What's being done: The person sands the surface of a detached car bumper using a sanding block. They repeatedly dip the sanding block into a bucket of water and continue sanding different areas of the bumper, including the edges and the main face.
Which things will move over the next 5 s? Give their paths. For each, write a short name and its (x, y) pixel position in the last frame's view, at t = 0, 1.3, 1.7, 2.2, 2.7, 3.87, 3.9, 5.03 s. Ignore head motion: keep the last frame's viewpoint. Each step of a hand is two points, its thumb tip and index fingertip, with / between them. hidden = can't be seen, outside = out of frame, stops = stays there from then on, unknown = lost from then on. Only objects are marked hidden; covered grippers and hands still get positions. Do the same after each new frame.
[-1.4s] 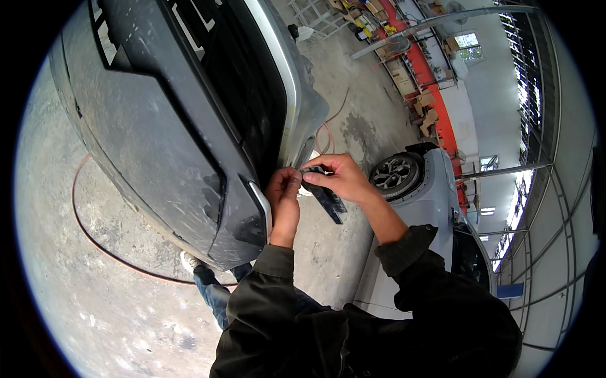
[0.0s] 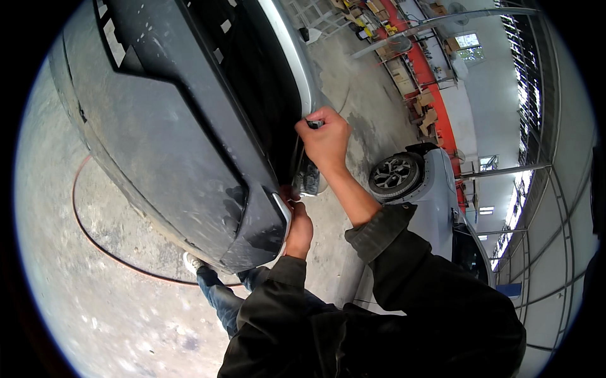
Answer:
black sandpaper sheet: (309, 163) (316, 173) (313, 160) (316, 163) (309, 163) (336, 155) (332, 154) (311, 160)
left hand: (297, 200)/(289, 184) (297, 210)/(292, 196) (292, 210)/(290, 197) (291, 208)/(290, 198) (290, 209)/(288, 197) (303, 176)/(302, 159) (301, 179)/(300, 163) (296, 201)/(300, 189)
right hand: (300, 124)/(309, 122) (301, 127)/(309, 126) (301, 126)/(308, 125) (305, 126)/(310, 128) (304, 124)/(311, 126) (323, 141)/(323, 138) (319, 139)/(321, 138) (296, 145)/(310, 150)

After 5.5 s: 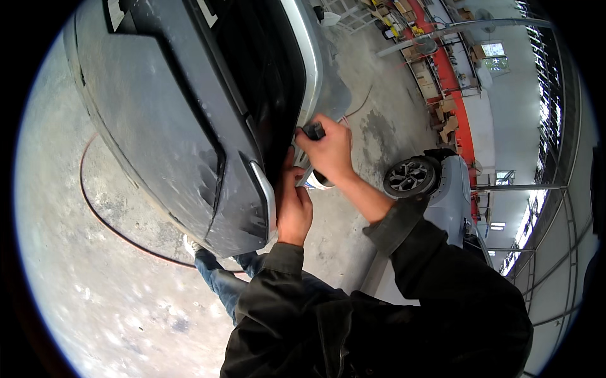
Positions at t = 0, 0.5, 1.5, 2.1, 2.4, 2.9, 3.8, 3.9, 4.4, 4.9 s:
black sandpaper sheet: (313, 144) (338, 157) (316, 180) (305, 177) (306, 161) (305, 150) (289, 156) (291, 154) (299, 147) (307, 170)
left hand: (296, 188)/(300, 174) (288, 185)/(293, 169) (304, 175)/(296, 166) (301, 179)/(293, 174) (296, 171)/(292, 163) (285, 168)/(288, 164) (265, 193)/(260, 185) (268, 194)/(259, 185) (270, 200)/(255, 187) (291, 203)/(269, 186)
right hand: (301, 125)/(314, 130) (316, 139)/(325, 143) (321, 150)/(313, 141) (306, 158)/(303, 147) (304, 133)/(306, 132) (300, 111)/(310, 113) (284, 123)/(291, 124) (286, 120)/(293, 122) (286, 121)/(294, 123) (287, 130)/(297, 131)

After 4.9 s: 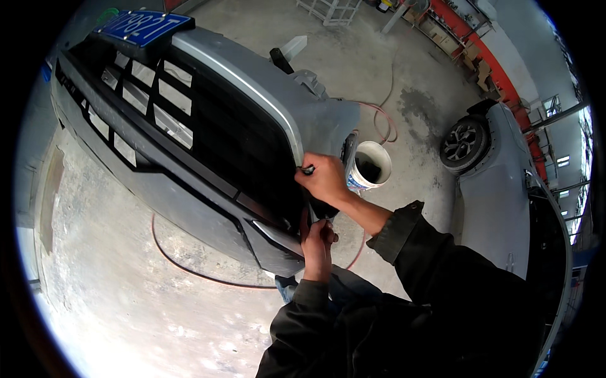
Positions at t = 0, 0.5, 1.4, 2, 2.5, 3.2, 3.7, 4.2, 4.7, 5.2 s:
black sandpaper sheet: (319, 195) (312, 178) (317, 185) (316, 177) (320, 191) (309, 175) (303, 154) (311, 179) (327, 199) (355, 194)
left hand: (318, 224)/(302, 212) (320, 223)/(305, 210) (323, 221)/(307, 206) (317, 222)/(302, 208) (313, 222)/(299, 208) (313, 224)/(289, 203) (311, 222)/(288, 200) (307, 224)/(283, 202) (307, 218)/(292, 206) (334, 207)/(326, 201)
right hand: (290, 169)/(299, 166) (294, 154)/(304, 153) (295, 155)/(308, 153) (292, 152)/(303, 153) (293, 169)/(303, 165) (287, 158)/(296, 146) (279, 141)/(289, 133) (281, 164)/(289, 153) (304, 189)/(310, 182) (350, 185)/(339, 182)

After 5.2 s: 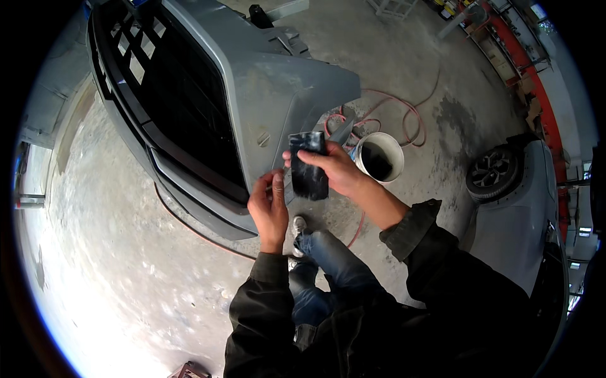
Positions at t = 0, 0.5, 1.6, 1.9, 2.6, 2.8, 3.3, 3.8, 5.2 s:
black sandpaper sheet: (309, 166) (262, 54) (258, 133) (253, 108) (255, 154) (261, 188) (260, 137) (277, 172) (269, 176)
left hand: (282, 174)/(278, 167) (265, 118)/(241, 93) (270, 197)/(254, 179) (275, 199)/(260, 182) (265, 229)/(273, 221) (259, 230)/(271, 221) (260, 229)/(267, 224) (263, 230)/(271, 225) (266, 225)/(274, 222)
right hand: (304, 152)/(295, 147) (240, 69)/(254, 68) (239, 144)/(253, 137) (238, 127)/(253, 125) (246, 168)/(257, 161) (251, 189)/(260, 180) (247, 158)/(262, 153) (271, 173)/(262, 170) (266, 193)/(258, 194)

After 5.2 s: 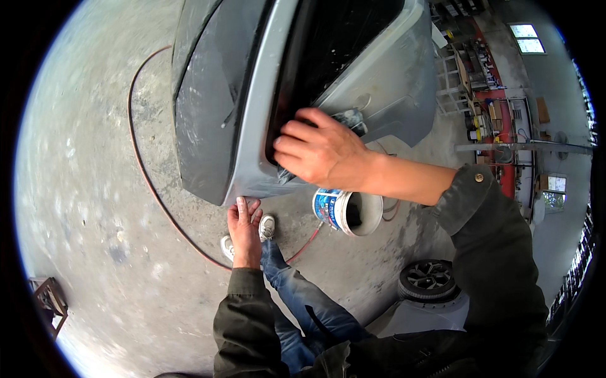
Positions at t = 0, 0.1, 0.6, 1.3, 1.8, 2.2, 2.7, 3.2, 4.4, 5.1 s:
black sandpaper sheet: (324, 144) (324, 144) (331, 128) (324, 122) (314, 155) (311, 145) (301, 155) (303, 153) (310, 135) (304, 149)
left hand: (237, 198)/(244, 200) (236, 197)/(244, 198) (231, 197)/(240, 194) (223, 200)/(234, 198) (227, 198)/(235, 199) (215, 198)/(220, 192) (214, 194)/(220, 187) (214, 195)/(220, 189) (225, 193)/(233, 195) (223, 194)/(230, 193)
right hand: (298, 160)/(287, 154) (299, 162)/(291, 157) (297, 148)/(301, 144) (294, 152)/(302, 147) (299, 159)/(311, 147) (292, 146)/(308, 137) (285, 157)/(298, 151) (288, 154)/(300, 147) (293, 127)/(304, 132) (285, 148)/(296, 144)

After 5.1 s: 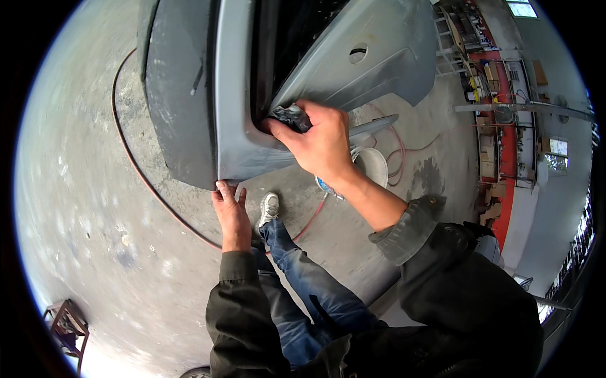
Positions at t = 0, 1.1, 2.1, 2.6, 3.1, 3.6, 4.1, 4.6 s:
black sandpaper sheet: (293, 118) (326, 68) (366, 193) (339, 175) (336, 175) (411, 141) (456, 16) (437, 79)
right hand: (271, 120)/(284, 115) (290, 78)/(302, 78) (375, 183)/(369, 178) (339, 176)/(339, 172) (340, 172)/(334, 170) (416, 136)/(411, 129) (467, 17)/(449, 10) (434, 72)/(432, 60)

